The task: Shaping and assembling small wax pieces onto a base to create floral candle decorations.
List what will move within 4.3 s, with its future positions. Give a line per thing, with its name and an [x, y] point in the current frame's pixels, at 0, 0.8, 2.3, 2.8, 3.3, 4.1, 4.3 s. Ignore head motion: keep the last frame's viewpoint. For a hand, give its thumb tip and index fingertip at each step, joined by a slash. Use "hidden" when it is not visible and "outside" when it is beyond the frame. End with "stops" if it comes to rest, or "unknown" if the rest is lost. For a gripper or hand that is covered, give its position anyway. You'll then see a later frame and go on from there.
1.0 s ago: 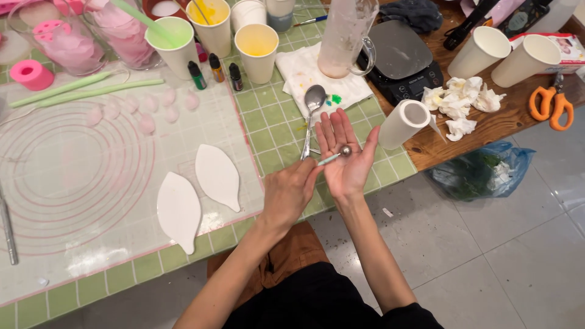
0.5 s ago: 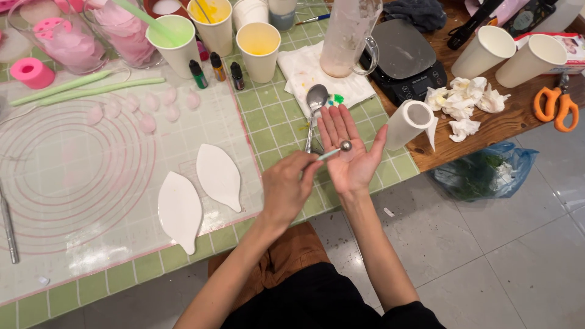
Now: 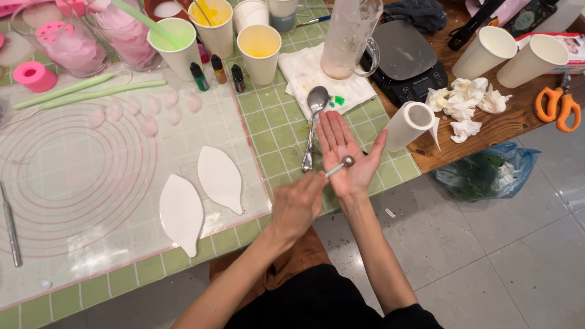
ball-tipped modeling tool: [332, 171] [336, 152] [324, 157] [293, 132] [270, 164] stops
pale pink wax petal: [348, 159] [360, 151] [348, 153] [352, 149] [336, 154] [297, 156] [295, 158]
left hand: [319, 184]/[320, 179] [325, 155]/[320, 159] [323, 160]/[309, 165] [293, 139]/[289, 148] [331, 147]/[321, 146] [287, 151]/[293, 144] [286, 151]/[290, 144]
right hand: [391, 131]/[333, 112] [400, 125]/[357, 107] [371, 125]/[340, 111] [372, 119]/[354, 105] [349, 123]/[334, 103] [305, 156]/[292, 156] [300, 158]/[289, 154]

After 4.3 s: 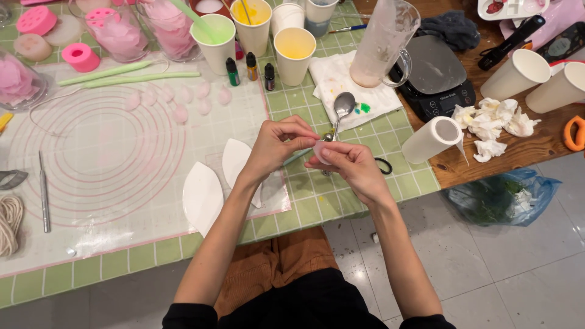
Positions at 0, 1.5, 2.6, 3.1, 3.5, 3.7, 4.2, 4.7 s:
pale pink wax petal: [321, 151] [301, 147] [155, 110] stops
pale pink wax petal: hidden hidden hidden hidden [145, 156] [144, 154] [240, 171] [246, 178]
left hand: [313, 144]/[318, 138] [298, 146]/[289, 150] [144, 166]/[155, 155] [147, 156]/[155, 155] [147, 161]/[153, 158] [145, 159]/[143, 158] [243, 170]/[242, 167] [244, 173]/[241, 174]
right hand: [326, 151]/[315, 147] [307, 151]/[304, 142] [287, 170]/[283, 163] [278, 175]/[274, 168] [279, 175]/[274, 169] [275, 179]/[270, 172] [270, 190]/[265, 181] [262, 202]/[255, 193]

